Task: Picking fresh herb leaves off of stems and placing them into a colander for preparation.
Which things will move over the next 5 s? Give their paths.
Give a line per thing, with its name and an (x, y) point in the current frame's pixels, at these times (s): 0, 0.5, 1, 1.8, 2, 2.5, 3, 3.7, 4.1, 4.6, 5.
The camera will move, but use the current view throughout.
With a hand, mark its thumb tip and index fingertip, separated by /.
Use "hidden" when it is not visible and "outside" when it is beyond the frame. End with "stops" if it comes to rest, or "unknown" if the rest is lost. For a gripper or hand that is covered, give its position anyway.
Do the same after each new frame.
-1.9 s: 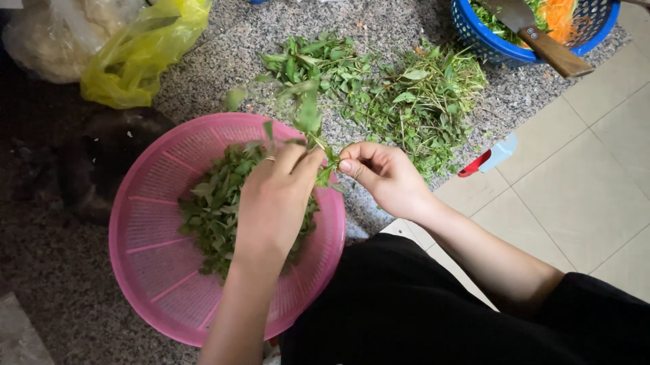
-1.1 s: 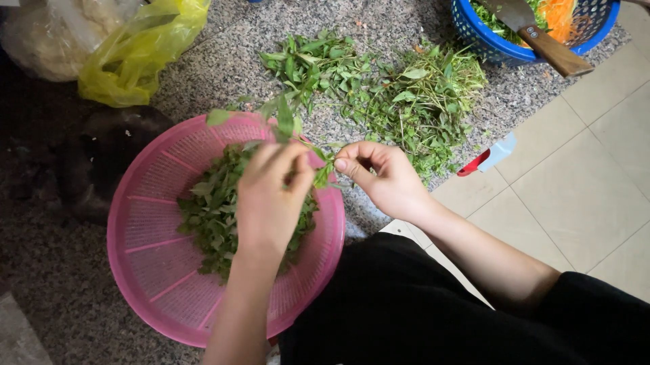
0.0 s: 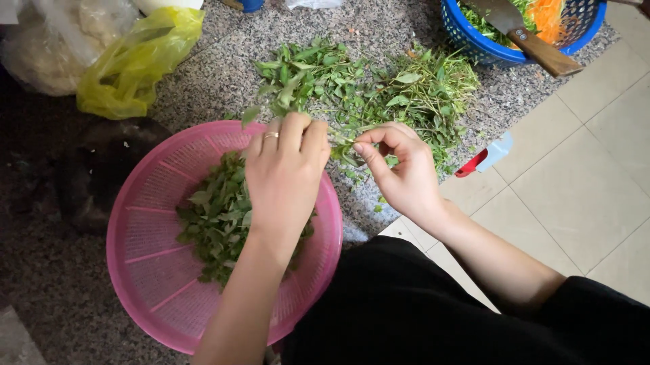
long leafy herb sprig: (317, 124) (370, 92) (360, 111) (355, 130) (359, 131) (347, 120) (308, 139) (280, 171) (285, 161) (296, 182) (297, 186)
left hand: (319, 121)/(322, 124) (295, 145)/(296, 141) (277, 225)/(276, 212) (348, 139)/(347, 129) (361, 155)/(357, 142) (342, 130)/(344, 119) (273, 159)/(273, 152) (262, 174)/(268, 175) (233, 193)/(235, 187) (262, 171)/(264, 168) (267, 182)/(269, 188)
right hand: (356, 146)/(359, 144) (406, 112)/(401, 120) (395, 133)/(391, 139) (393, 143)/(389, 144) (396, 136)/(396, 135) (381, 151)/(382, 146) (355, 173)/(356, 171) (337, 191)/(336, 194) (339, 187)/(341, 185) stops

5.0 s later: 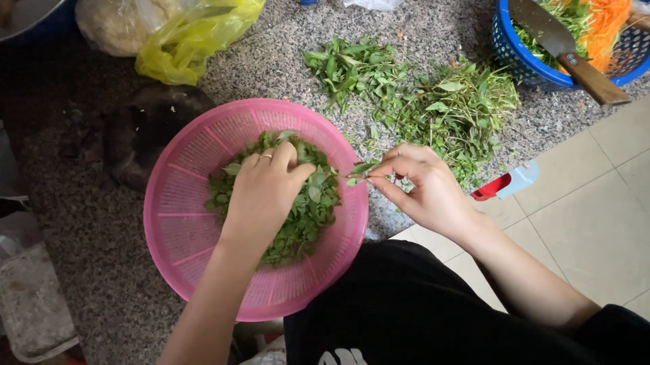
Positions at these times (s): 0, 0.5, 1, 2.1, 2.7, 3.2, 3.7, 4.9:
long leafy herb sprig: (331, 173) (330, 177) (339, 161) (330, 169) (332, 169) (332, 166) (337, 165) hidden
left hand: (302, 165)/(303, 171) (301, 168)/(296, 175) (248, 168)/(248, 164) (288, 159)/(289, 155) (287, 170)/(293, 159) (285, 170)/(285, 155) (286, 172)/(284, 157) (290, 207)/(286, 193)
right hand: (372, 180)/(372, 178) (370, 182)/(369, 181) (381, 169)/(382, 169) (372, 179)/(372, 177) (375, 176)/(376, 174) (384, 172)/(386, 169) (387, 170)/(388, 166) (379, 160)/(380, 151)

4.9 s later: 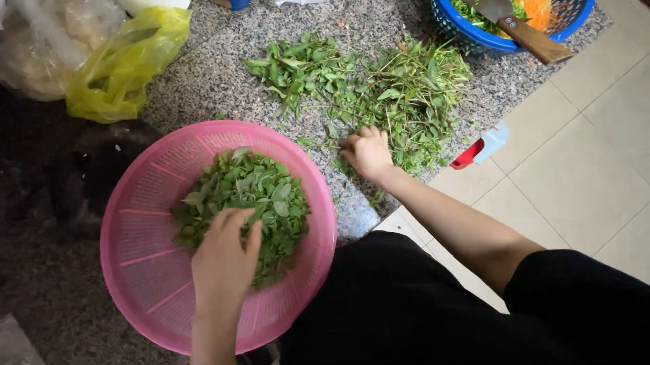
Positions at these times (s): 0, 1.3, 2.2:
thin green herb sprig: hidden (344, 110) (322, 137)
left hand: (254, 227)/(248, 213) (339, 137)/(341, 135) (293, 136)/(301, 128)
right hand: (344, 154)/(345, 145) (357, 141)/(353, 149) (363, 159)/(362, 159)

